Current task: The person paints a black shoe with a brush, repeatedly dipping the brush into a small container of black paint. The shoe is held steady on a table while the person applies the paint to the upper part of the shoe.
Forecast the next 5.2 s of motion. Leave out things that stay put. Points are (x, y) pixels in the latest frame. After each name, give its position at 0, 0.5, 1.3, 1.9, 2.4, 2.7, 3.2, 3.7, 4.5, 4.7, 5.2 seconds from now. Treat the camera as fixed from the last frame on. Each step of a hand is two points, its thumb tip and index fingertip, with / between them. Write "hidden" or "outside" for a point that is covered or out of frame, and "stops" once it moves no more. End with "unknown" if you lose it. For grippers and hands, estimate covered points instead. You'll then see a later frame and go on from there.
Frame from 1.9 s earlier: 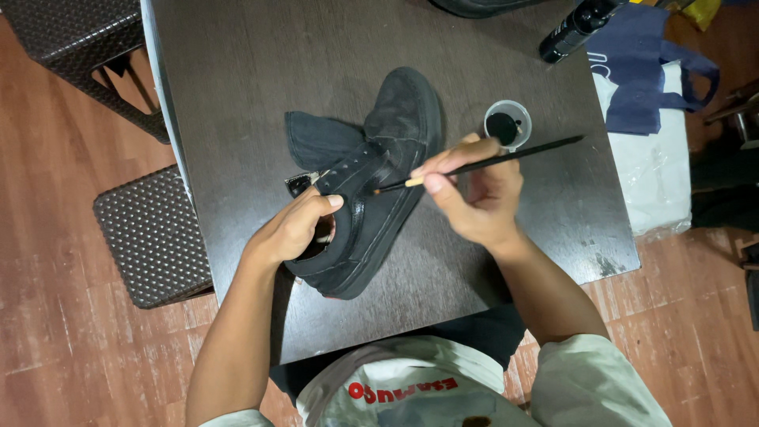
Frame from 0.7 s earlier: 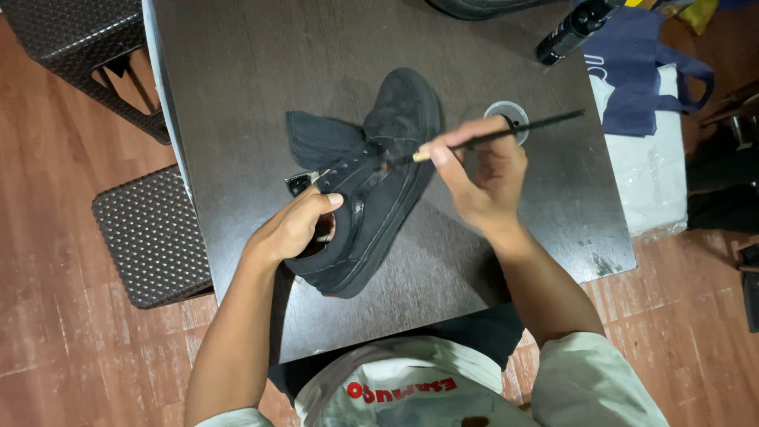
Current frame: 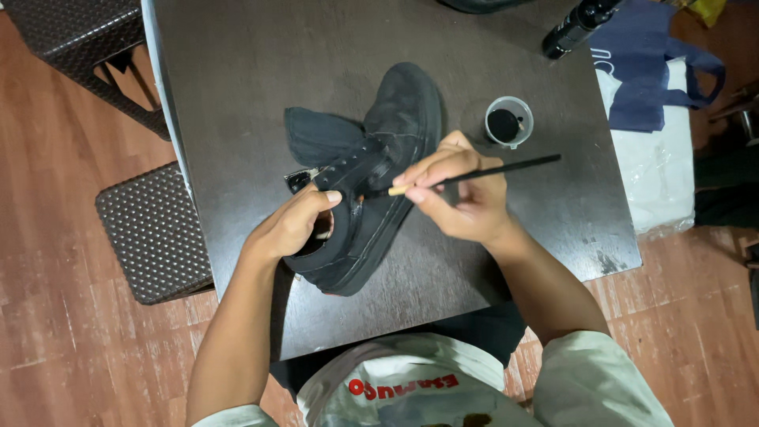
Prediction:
black sneaker: (370, 192) (369, 192) (371, 192) (372, 193) (363, 194) (363, 193) (359, 196) (362, 196) (377, 191) (377, 191) (365, 227)
long black paintbrush: (458, 178) (450, 206) (492, 141) (473, 148) (631, 91) (628, 99) (606, 96) (580, 92) (594, 125) (588, 131) (596, 144)
left hand: (339, 201)/(359, 202) (340, 200)/(358, 202) (337, 198)/(348, 209) (343, 199)/(351, 209) (322, 189)/(349, 151) (329, 188)/(339, 151) (326, 208)/(343, 154) (325, 211)/(348, 156) (351, 214)/(357, 171) (351, 217)/(363, 152) (336, 255)/(351, 196)
right hand: (401, 187)/(417, 185) (396, 222)/(410, 219) (438, 146)/(452, 142) (422, 155)/(437, 152) (597, 83)/(614, 82) (582, 97)/(597, 98) (560, 100)/(572, 98) (530, 107)/(539, 102) (567, 116)/(579, 119) (558, 124)/(569, 126) (585, 144)/(595, 138)

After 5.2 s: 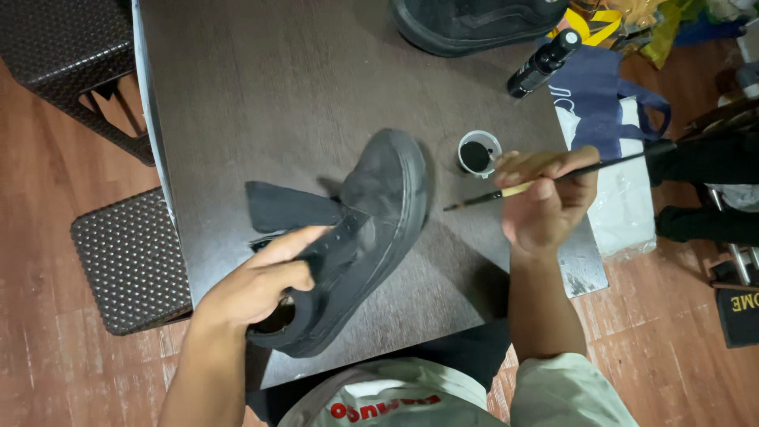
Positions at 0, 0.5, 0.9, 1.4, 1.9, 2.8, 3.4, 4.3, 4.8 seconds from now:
black sneaker: (346, 254) (364, 245) (367, 242) (368, 243) (367, 243) (369, 245) (373, 251) stops
long black paintbrush: (551, 179) (460, 168) (506, 167) (527, 176) (480, 202) (482, 180) (477, 184) (479, 178) (486, 175)
left hand: (318, 282)/(334, 224) (345, 257)/(363, 207) (342, 257)/(360, 208) (342, 257)/(359, 207) (344, 256)/(362, 209) (343, 259)/(364, 208) (348, 264)/(365, 212) stops
right hand: (541, 179)/(551, 174) (455, 164)/(459, 160) (501, 166)/(505, 161) (483, 181)/(497, 177) (428, 210)/(441, 206) (434, 192)/(447, 188) (431, 200)/(444, 195) (432, 198)/(443, 190) (438, 193)/(447, 187)

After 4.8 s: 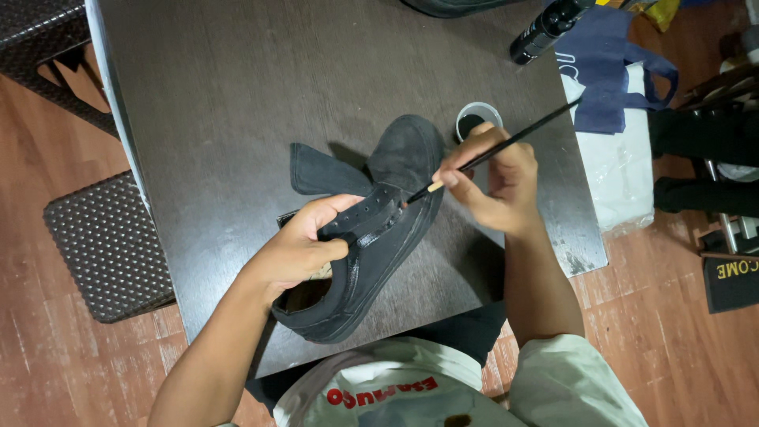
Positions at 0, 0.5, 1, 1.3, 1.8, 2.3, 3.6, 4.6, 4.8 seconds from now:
long black paintbrush: (490, 153) (498, 173) (502, 158) (486, 156) (481, 159) (493, 152) (492, 160) (488, 198) (479, 216)
left hand: (342, 255)/(360, 198) (344, 256)/(362, 197) (342, 254)/(364, 196) (341, 258)/(366, 201) (346, 257)/(366, 197) (347, 254)/(366, 197) (342, 251)/(361, 199) (324, 232)/(360, 198) (326, 232)/(364, 196)
right hand: (437, 173)/(447, 166) (451, 184)/(463, 174) (458, 181)/(489, 165) (437, 187)/(457, 163) (431, 190)/(449, 168) (439, 176)/(457, 159) (431, 182)/(445, 168) (423, 213)/(438, 207) (414, 227)/(430, 223)

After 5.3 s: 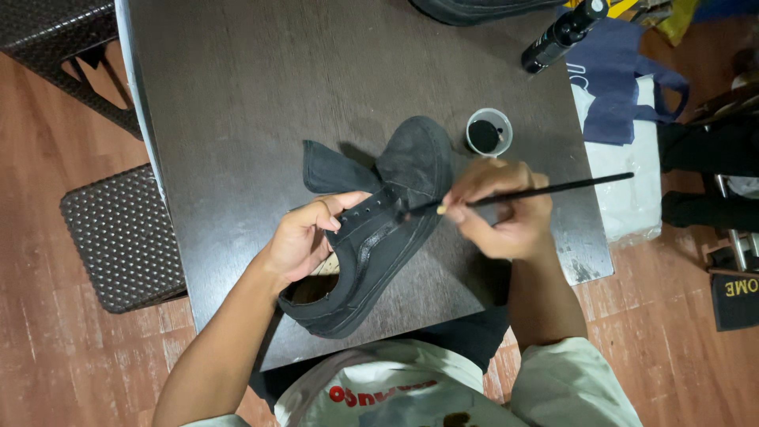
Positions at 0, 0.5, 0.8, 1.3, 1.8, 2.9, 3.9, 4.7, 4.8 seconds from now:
long black paintbrush: (516, 196) (471, 226) (470, 223) (470, 227) (481, 227) (486, 199) (489, 178) (565, 107) (555, 108)
right hand: (442, 207)/(464, 197) (407, 240)/(420, 242) (409, 232)/(419, 232) (407, 236)/(421, 240) (414, 241)/(429, 247) (417, 211)/(427, 206) (429, 200)/(442, 187) (522, 124)/(542, 116) (519, 127)/(535, 117)

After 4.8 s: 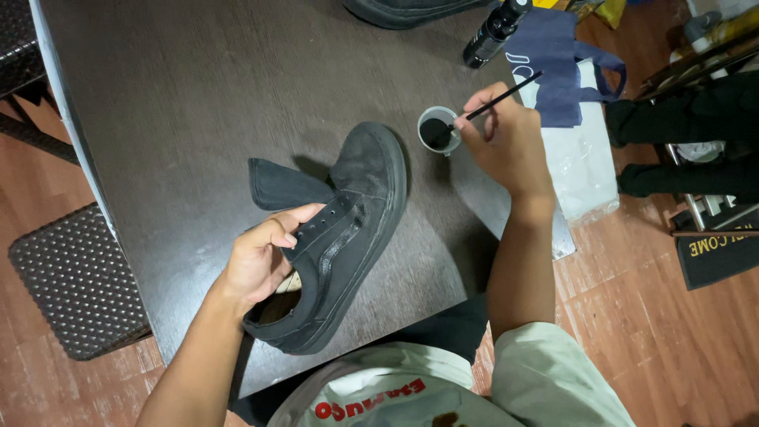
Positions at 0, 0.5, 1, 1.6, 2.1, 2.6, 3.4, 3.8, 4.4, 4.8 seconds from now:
long black paintbrush: (492, 103) (502, 99) (486, 164) (445, 188) (454, 182) (455, 175) (440, 196) (457, 187) (452, 192) (448, 192)
right hand: (462, 125)/(475, 114) (465, 121)/(475, 108) (423, 187)/(449, 176) (384, 208)/(402, 200) (391, 201)/(409, 195) (397, 197)/(415, 187) (377, 217)/(393, 211) (401, 215)/(423, 204) (395, 223)/(418, 217) (393, 222)/(415, 214)

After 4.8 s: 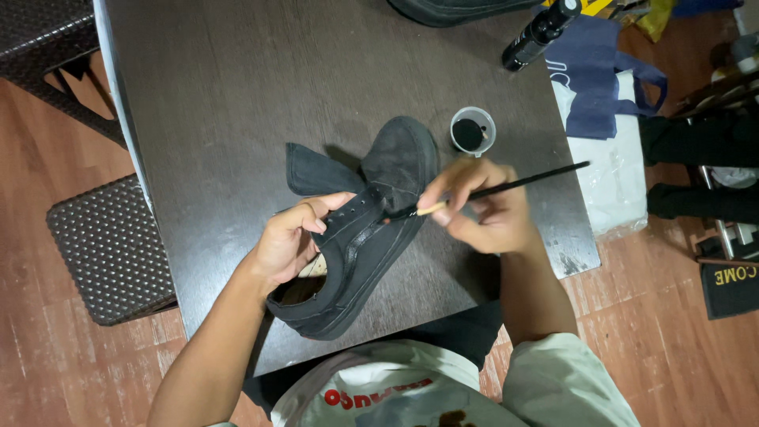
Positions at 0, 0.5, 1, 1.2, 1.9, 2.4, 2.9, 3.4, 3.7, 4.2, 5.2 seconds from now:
long black paintbrush: (486, 192) (474, 190) (479, 180) (470, 198) (491, 180) (485, 186) (484, 176) (493, 186) (477, 196) (467, 203) (560, 132)
right hand: (428, 218)/(450, 211) (420, 212)/(440, 208) (425, 203)/(444, 196) (417, 218)/(436, 211) (436, 202)/(455, 196) (432, 212)/(447, 206) (432, 195)/(450, 193) (434, 210)/(453, 207) (423, 217)/(441, 217) (414, 222)/(430, 223) (517, 125)/(537, 127)

